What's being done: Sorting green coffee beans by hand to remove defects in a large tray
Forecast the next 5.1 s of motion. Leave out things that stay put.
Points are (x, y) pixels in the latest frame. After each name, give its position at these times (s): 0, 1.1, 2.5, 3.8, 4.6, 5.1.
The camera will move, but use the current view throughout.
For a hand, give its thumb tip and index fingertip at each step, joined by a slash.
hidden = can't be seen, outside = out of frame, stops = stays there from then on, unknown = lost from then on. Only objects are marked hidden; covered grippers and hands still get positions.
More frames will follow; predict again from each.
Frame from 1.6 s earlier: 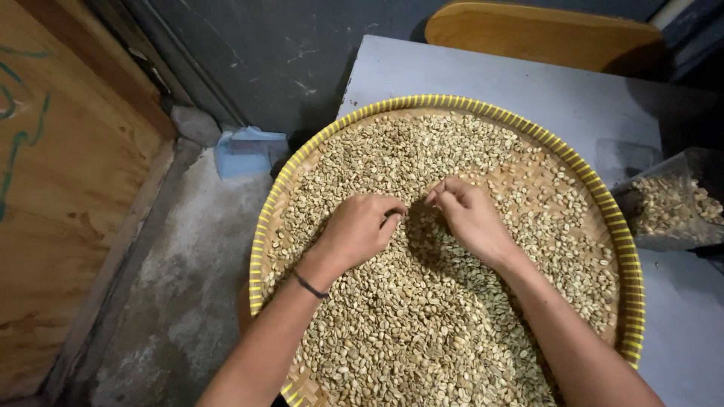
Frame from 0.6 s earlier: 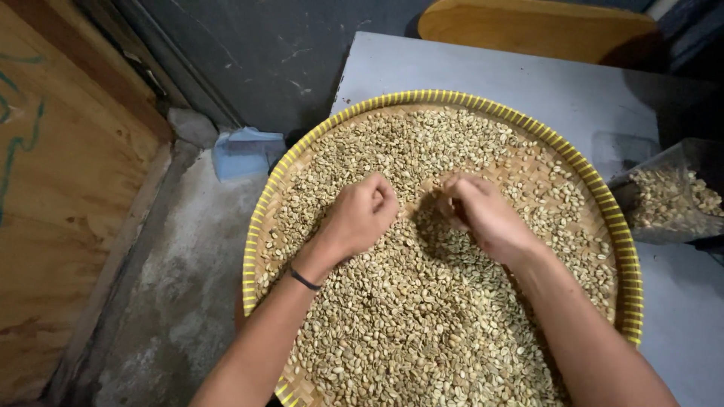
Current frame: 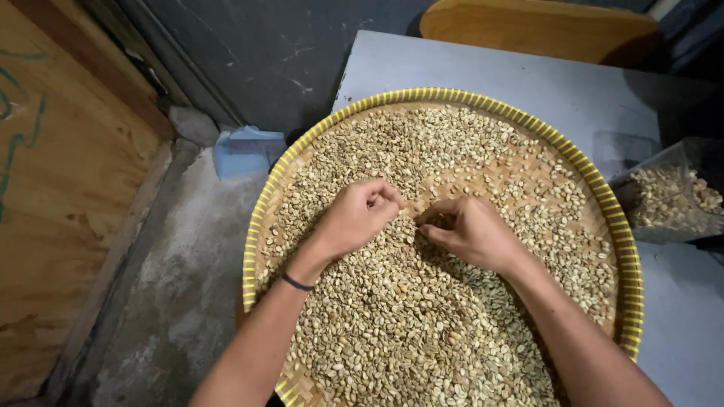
small handful of green coffee beans: (443, 222) (427, 210) hidden (471, 213) (465, 212) (461, 211)
left hand: (391, 208)/(400, 210) (382, 192)/(379, 206) (407, 236)/(416, 229) (419, 237)/(415, 231) (399, 231)/(400, 225) (403, 250)/(408, 249)
right hand: (424, 238)/(419, 233) (417, 218)/(414, 209) (436, 254)/(436, 249) (455, 223)/(456, 224) (446, 259)/(437, 260) (449, 220)/(443, 222)

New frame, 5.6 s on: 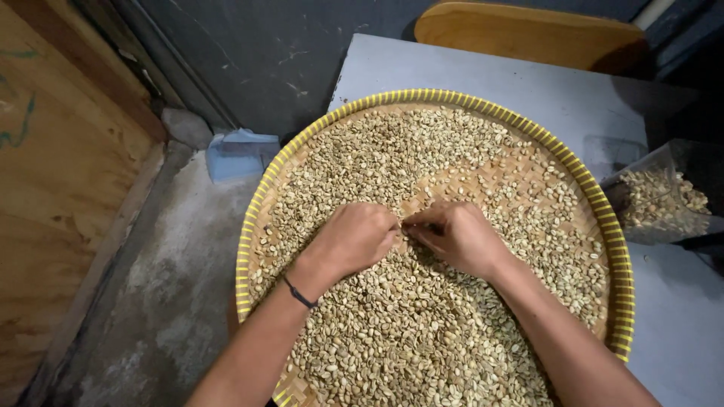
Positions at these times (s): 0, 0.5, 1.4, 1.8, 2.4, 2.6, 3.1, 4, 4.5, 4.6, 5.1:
left hand: (389, 238)/(382, 240) (392, 243)/(392, 240) (382, 181)/(385, 189) (400, 198)/(402, 203) (412, 227)/(417, 228) (415, 223)/(419, 223) (430, 245)/(438, 244) (393, 184)/(397, 194) (408, 243)/(414, 243) (409, 242)/(416, 244) (397, 220)/(399, 229)
right hand: (420, 241)/(409, 233) (423, 254)/(428, 243) (440, 231)/(435, 231) (454, 209)/(448, 214) (452, 230)/(443, 238) (445, 230)/(435, 229) (462, 213)/(458, 216) (452, 227)/(449, 242) (443, 246)/(438, 241) (445, 225)/(441, 225) (446, 226)/(434, 236)

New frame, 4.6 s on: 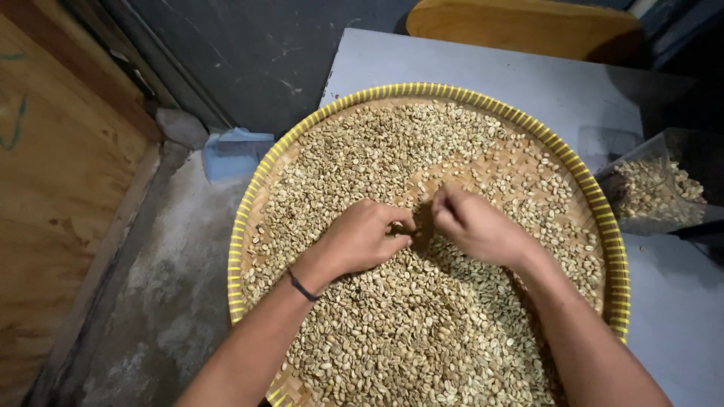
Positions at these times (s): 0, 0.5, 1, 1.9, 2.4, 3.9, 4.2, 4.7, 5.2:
small handful of green coffee beans: hidden hidden hidden hidden (459, 196) (453, 221) hidden hidden hidden
left hand: (401, 240)/(408, 241) (389, 217)/(391, 227) (383, 224)/(386, 229) (364, 175)/(374, 187) (393, 226)/(396, 223) (399, 215)/(397, 215) (413, 236)/(421, 233) (415, 244)/(425, 242) (419, 257)/(419, 262)
right hand: (438, 221)/(435, 221) (438, 222)/(426, 233) (426, 248)/(421, 247) (410, 239)/(410, 231) (453, 190)/(460, 183) (441, 237)/(424, 236) (449, 218)/(438, 218) (444, 234)/(436, 237) (478, 189)/(469, 202)

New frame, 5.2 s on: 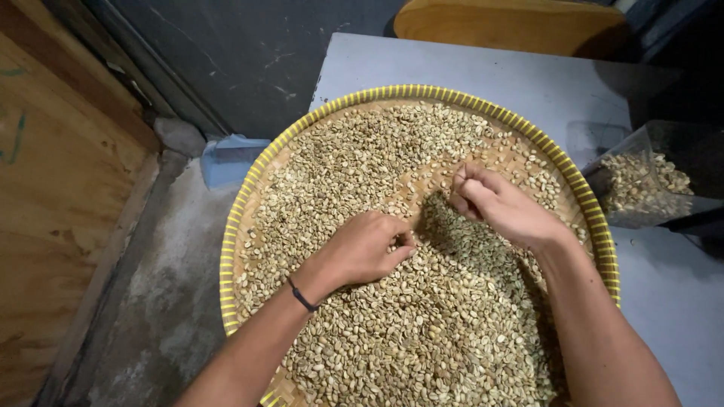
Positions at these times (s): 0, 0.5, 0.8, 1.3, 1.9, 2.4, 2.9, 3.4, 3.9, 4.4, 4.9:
small handful of green coffee beans: hidden hidden hidden (376, 216) hidden hidden hidden (373, 209) (367, 206) (360, 202) (354, 199)
small handful of green coffee beans: hidden (455, 223) (447, 225) (435, 230) hidden hidden (463, 220) (452, 218) hidden hidden hidden
left hand: (405, 259)/(406, 263) (402, 262)/(398, 269) (387, 208)/(395, 214) (386, 227)/(393, 227) (395, 250)/(396, 253) (380, 208)/(392, 211) (400, 225)/(401, 236) (389, 202)/(393, 222) (402, 239)/(408, 236) (397, 217)/(396, 225) (374, 200)/(379, 211)
right hand: (461, 189)/(453, 202) (442, 244)/(434, 248) (435, 239)/(424, 243) (425, 249)/(418, 246) (441, 210)/(433, 213) (436, 224)/(427, 220) (448, 243)/(444, 239) (432, 235)/(430, 238) (456, 205)/(455, 227) (438, 222)/(430, 236) (438, 222)/(432, 223)

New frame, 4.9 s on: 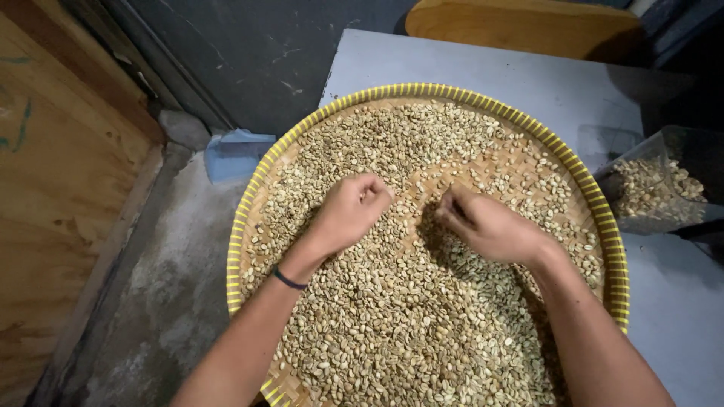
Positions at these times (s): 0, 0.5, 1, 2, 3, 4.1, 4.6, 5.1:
small handful of green coffee beans: (364, 196) hidden hidden hidden (356, 212) hidden (357, 219) hidden
small handful of green coffee beans: hidden (444, 223) hidden hidden (428, 246) hidden (405, 258) (404, 260)
left hand: (385, 197)/(389, 208) (385, 238)/(386, 241) (370, 215)/(377, 217) (371, 223)/(383, 218) (365, 189)/(371, 201) (372, 242)/(376, 246) (372, 194)/(376, 207) (381, 253)/(385, 246)
right hand: (448, 222)/(442, 222) (431, 239)/(423, 234) (406, 236)/(395, 234) (403, 249)/(399, 249) (422, 265)/(412, 256) (427, 225)/(417, 241) (393, 265)/(389, 263) (434, 225)/(431, 221)

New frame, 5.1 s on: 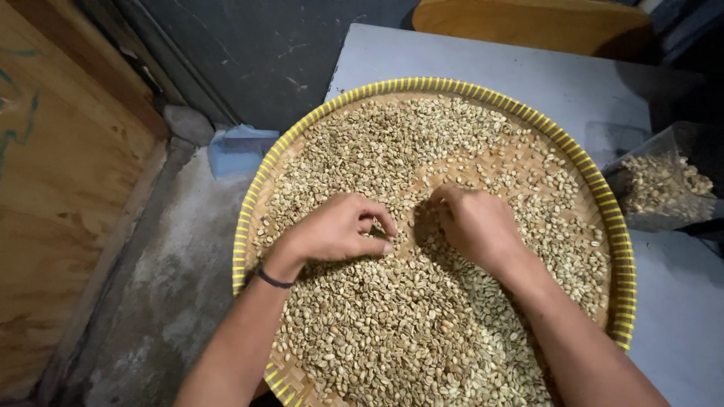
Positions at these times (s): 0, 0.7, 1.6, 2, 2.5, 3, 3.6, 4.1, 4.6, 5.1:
small handful of green coffee beans: (410, 254) (409, 256) (427, 230) hidden hidden hidden hidden (422, 226) hidden hidden
left hand: (387, 246)/(391, 240) (378, 218)/(388, 216) (375, 218)/(383, 213) (391, 242)/(400, 235) (382, 223)/(387, 222) (381, 214)/(387, 211) (388, 230)/(393, 230) (375, 211)/(382, 209) (384, 220)/(396, 203) (366, 173)/(374, 188)
right hand: (440, 219)/(437, 216) (399, 262)/(397, 261) (415, 244)/(412, 242) (426, 235)/(420, 239) (452, 190)/(436, 192) (421, 234)/(419, 232) (446, 201)/(443, 195) (407, 234)/(401, 233) (429, 216)/(421, 206) (413, 219)/(403, 213)

